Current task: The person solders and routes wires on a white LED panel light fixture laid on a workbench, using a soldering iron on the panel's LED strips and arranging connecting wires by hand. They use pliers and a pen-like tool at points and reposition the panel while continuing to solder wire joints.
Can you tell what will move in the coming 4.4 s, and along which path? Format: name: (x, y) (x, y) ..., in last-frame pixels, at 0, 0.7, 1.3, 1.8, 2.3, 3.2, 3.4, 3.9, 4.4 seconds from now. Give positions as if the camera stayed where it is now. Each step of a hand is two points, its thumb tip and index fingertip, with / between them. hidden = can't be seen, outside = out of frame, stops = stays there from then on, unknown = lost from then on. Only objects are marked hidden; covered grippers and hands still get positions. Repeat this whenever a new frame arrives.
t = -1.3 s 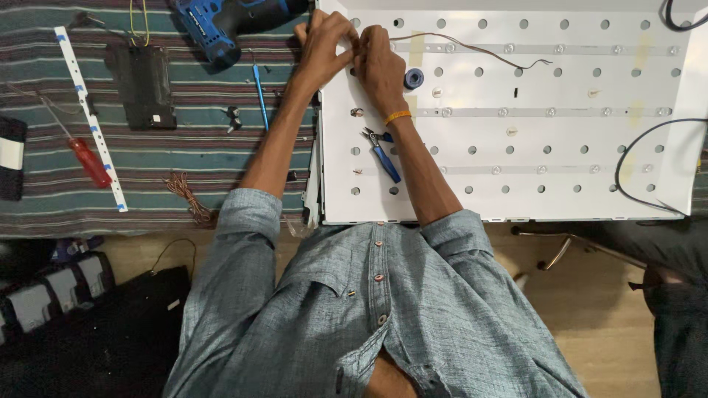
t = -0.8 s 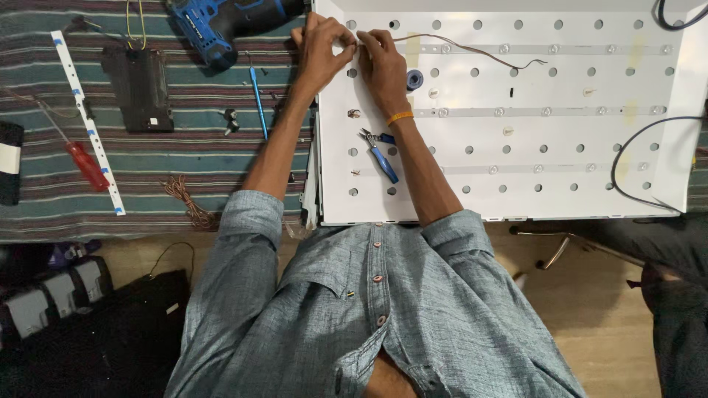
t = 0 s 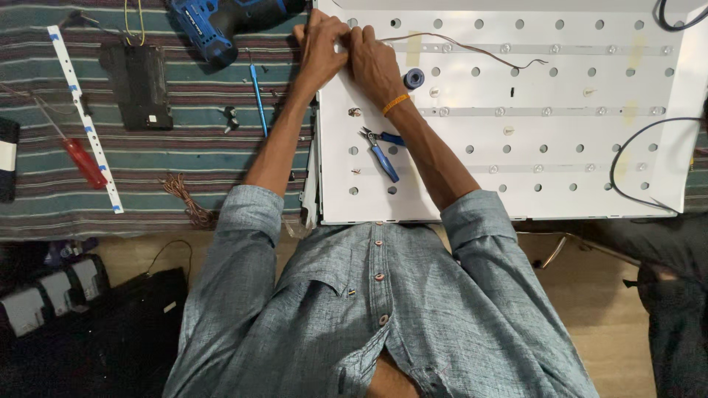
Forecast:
thin brown connecting wire: (456, 43) (454, 44) (425, 42) (424, 42) (439, 40) (430, 40) (425, 36) (431, 39) (443, 41)
left hand: (354, 41)/(355, 32) (354, 32)/(350, 28) (327, 47)/(322, 42) (332, 47)/(329, 42) (342, 47)/(340, 42) (329, 45)/(318, 42) (328, 39)/(316, 39) (339, 44)/(331, 42) (346, 51)/(342, 43)
right hand: (346, 45)/(352, 30) (341, 40)/(349, 32) (516, 94)/(518, 90) unknown

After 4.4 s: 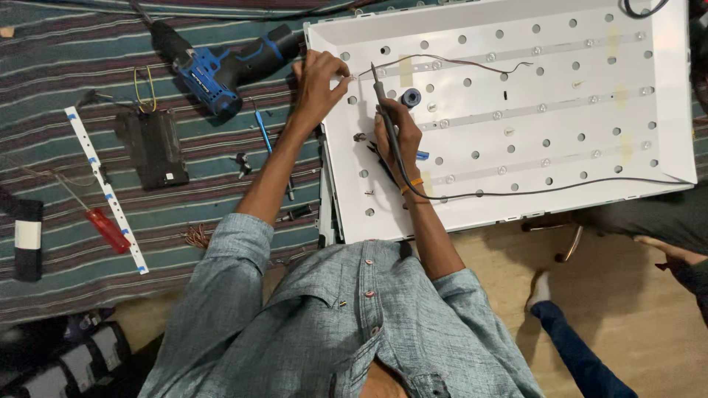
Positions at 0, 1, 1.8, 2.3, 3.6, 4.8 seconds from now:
gray corded soldering iron: (383, 101) (371, 104) (367, 101) (380, 62) (354, 48) (392, 79)
right hand: (380, 115)/(385, 100) (370, 116)/(376, 106) (367, 115)/(374, 102) (376, 89)/(371, 75) (351, 84)/(344, 69) (379, 115)/(377, 106)

